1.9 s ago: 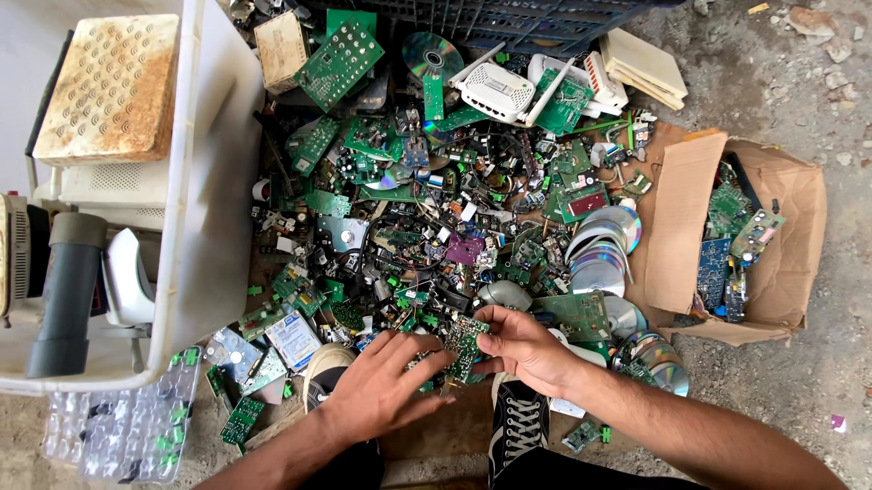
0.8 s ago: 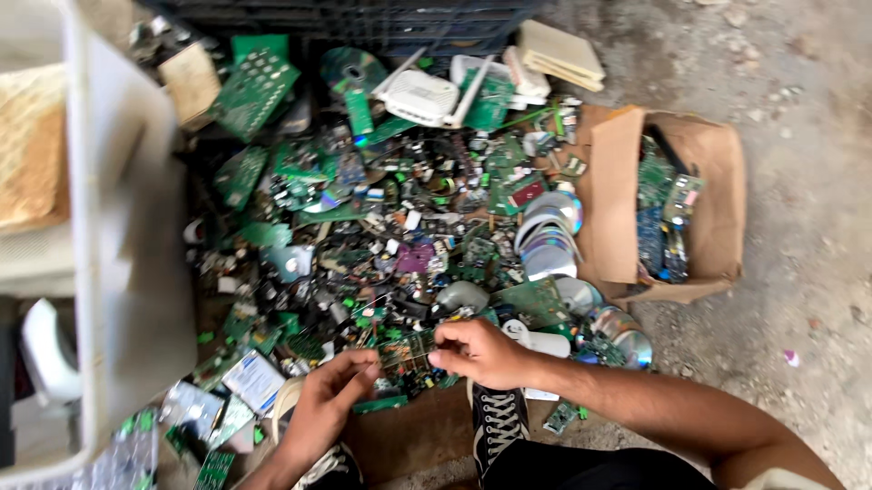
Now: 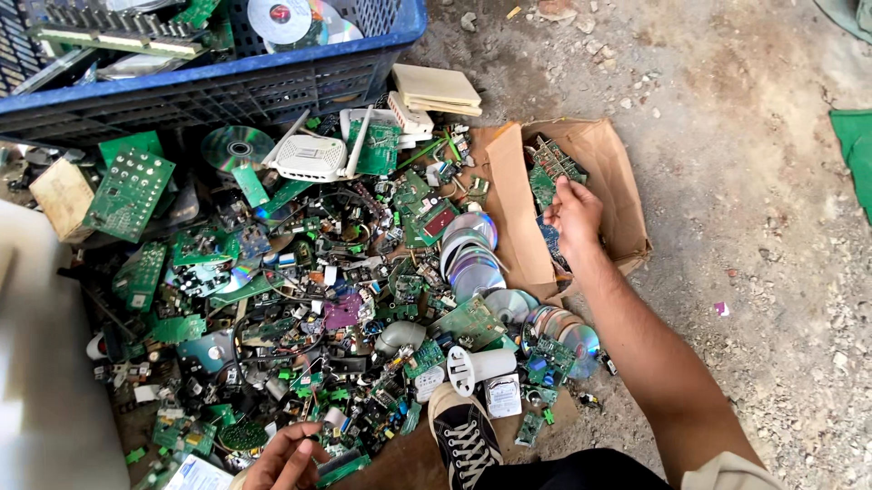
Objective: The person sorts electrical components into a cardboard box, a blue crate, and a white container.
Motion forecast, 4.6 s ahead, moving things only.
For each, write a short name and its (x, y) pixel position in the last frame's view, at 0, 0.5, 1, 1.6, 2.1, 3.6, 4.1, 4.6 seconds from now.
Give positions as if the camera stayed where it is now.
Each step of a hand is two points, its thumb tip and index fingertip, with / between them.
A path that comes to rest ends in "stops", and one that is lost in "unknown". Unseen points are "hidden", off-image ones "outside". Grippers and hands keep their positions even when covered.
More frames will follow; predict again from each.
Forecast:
green circuit board with round hole: (406, 289) (406, 289) (406, 289) (406, 283) (394, 296) (364, 354) (551, 170) (544, 195)
left hand: (308, 441)/(320, 426) (316, 442)/(328, 429) (327, 452)/(343, 442) (326, 457)/(343, 446) (328, 455)/(343, 445) (331, 458)/(346, 436) (321, 454)/(338, 439) (324, 454)/(343, 442)
right hand: (557, 178)/(555, 190) (564, 189)/(562, 183) (418, 318)/(412, 315) (408, 290)/(406, 283) (406, 283)/(405, 283) (393, 366)/(399, 378) (560, 183)/(552, 187) (508, 223)/(502, 215)

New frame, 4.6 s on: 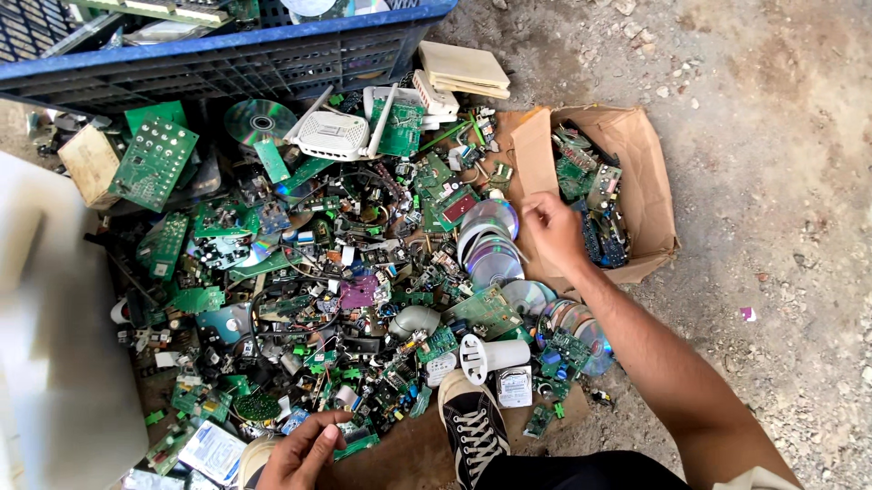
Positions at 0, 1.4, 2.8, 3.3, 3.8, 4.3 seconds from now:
large green circuit board: (484, 312) (422, 313) (345, 367) (107, 163) (98, 6) (98, 6)
left hand: (333, 429)/(351, 419) (335, 433)/(349, 412) (305, 416)/(306, 443) (79, 210)/(126, 259) (11, 24)/(62, 72) (253, 415)/(275, 416)
right hand: (530, 211)/(525, 202) (457, 290)/(463, 303) (401, 360)/(386, 348) (399, 340)/(383, 335) unknown

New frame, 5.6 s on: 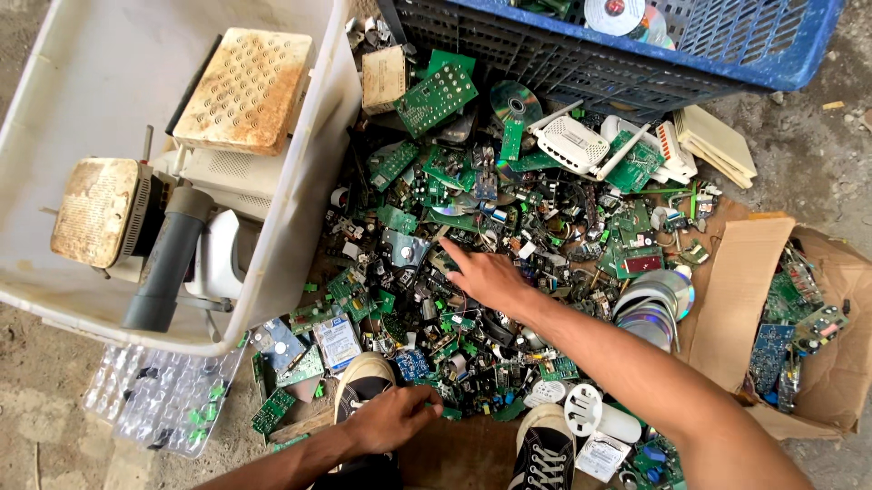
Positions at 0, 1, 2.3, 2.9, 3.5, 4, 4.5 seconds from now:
small green circuit board with connectors: (444, 261) (510, 370) (657, 295) (780, 337) hidden hidden hidden
white router with two antennas: (572, 143) (572, 143) (572, 143) (572, 143) (572, 143) (570, 141) (572, 168)
left hand: (438, 407)/(437, 413) (469, 382)/(476, 332) (469, 380)/(475, 382) (457, 375)/(461, 380) (462, 386)/(464, 388) (456, 383)/(456, 389) (459, 376)/(462, 376)
right hand: (450, 276)/(444, 237) (533, 386)/(537, 393) (662, 324)/(653, 322) (796, 333)/(805, 322) (634, 307)/(629, 308) (604, 176)/(594, 186) (610, 206)/(596, 202)

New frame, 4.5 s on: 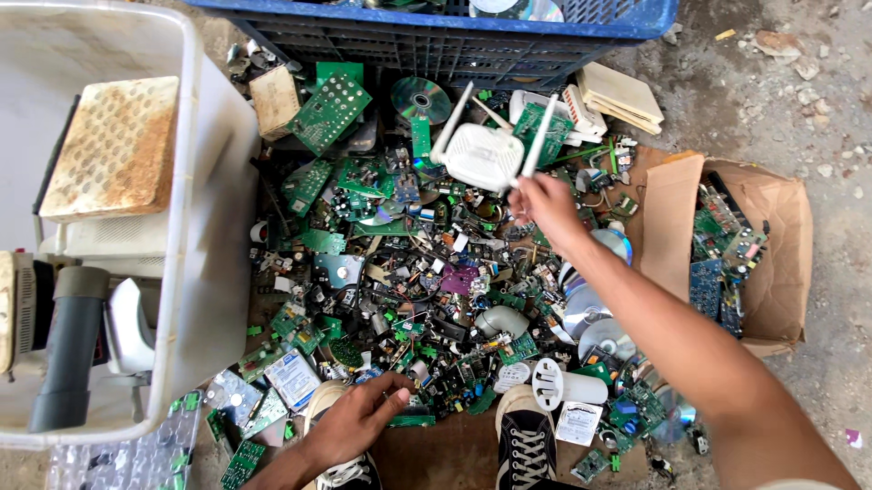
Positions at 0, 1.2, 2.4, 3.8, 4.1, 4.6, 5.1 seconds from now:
white router with two antennas: (482, 157) (452, 387) (25, 186) hidden hidden hidden hidden
green circuit board with red display: (572, 227) (572, 227) (572, 227) (572, 227) (572, 227) (567, 228) (499, 299)
left hand: (406, 394)/(413, 390) (418, 410)/(428, 399) outside (384, 404)/(387, 413) (381, 406)/(385, 415) (382, 407)/(386, 414) (400, 393)/(408, 397)
right hand: (523, 187)/(511, 186) (501, 360)/(492, 350) (491, 303)/(477, 298) (518, 305)/(508, 300) (578, 254)/(578, 249) (540, 246)/(581, 198) (493, 341)/(509, 254)

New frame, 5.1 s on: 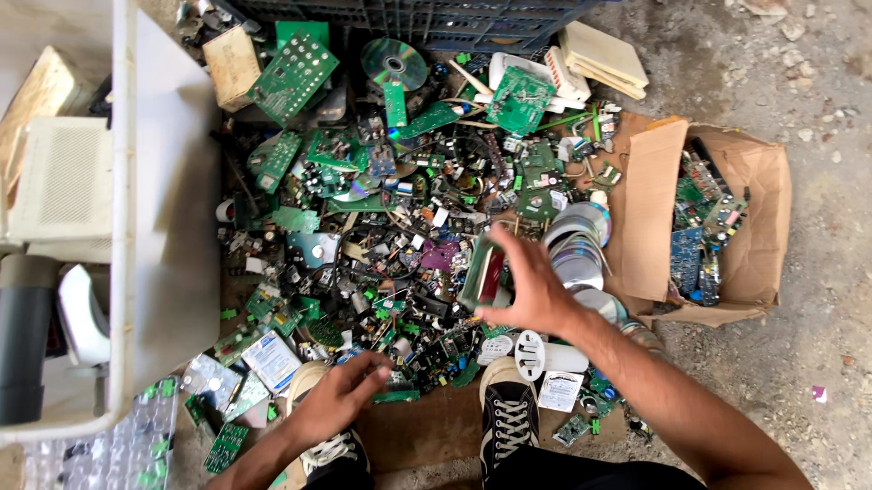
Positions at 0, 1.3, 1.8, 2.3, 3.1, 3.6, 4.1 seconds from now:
green circuit board with red display: (484, 274) (517, 246) (718, 193) (704, 186) stops
laptop hard drive with white label: (535, 204) (535, 204) (535, 204) (535, 204) (535, 204) (542, 197) (507, 242)
right hand: (478, 316)/(493, 228) (547, 281)/(537, 291) (723, 225)/(713, 222) (621, 269)/(621, 260) (555, 232)/(556, 223) (534, 205)/(540, 200) (530, 241)/(527, 249)

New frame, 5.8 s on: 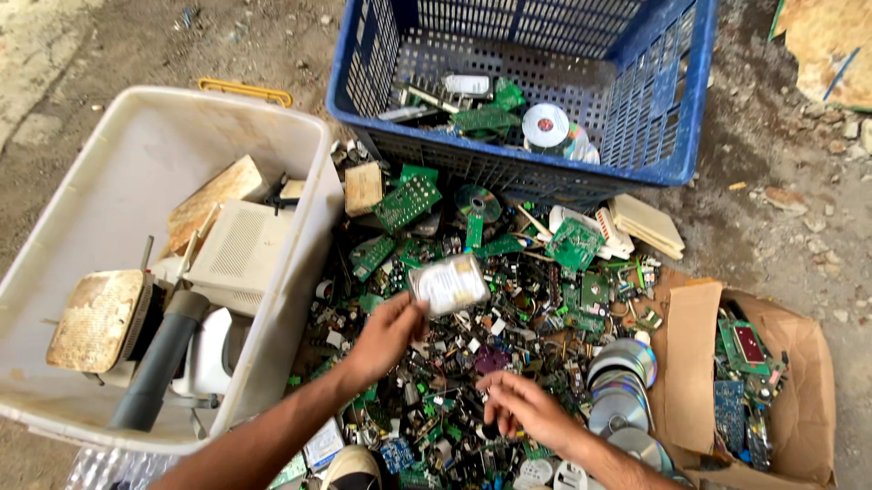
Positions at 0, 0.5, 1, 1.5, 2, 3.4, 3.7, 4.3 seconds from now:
laptop hard drive with white label: (448, 284) (452, 89) (444, 115) stops
disc with colorful printed label: (638, 452) (638, 452) (638, 452) (638, 452) (629, 442) (481, 432) (521, 347) (630, 160)
left hand: (420, 306)/(426, 325) (449, 106)/(447, 136) (438, 301)/(431, 318) (412, 478)/(417, 477) (415, 482)/(420, 483) (457, 457)/(452, 485) (467, 461)/(473, 471) (441, 451)/(449, 460)

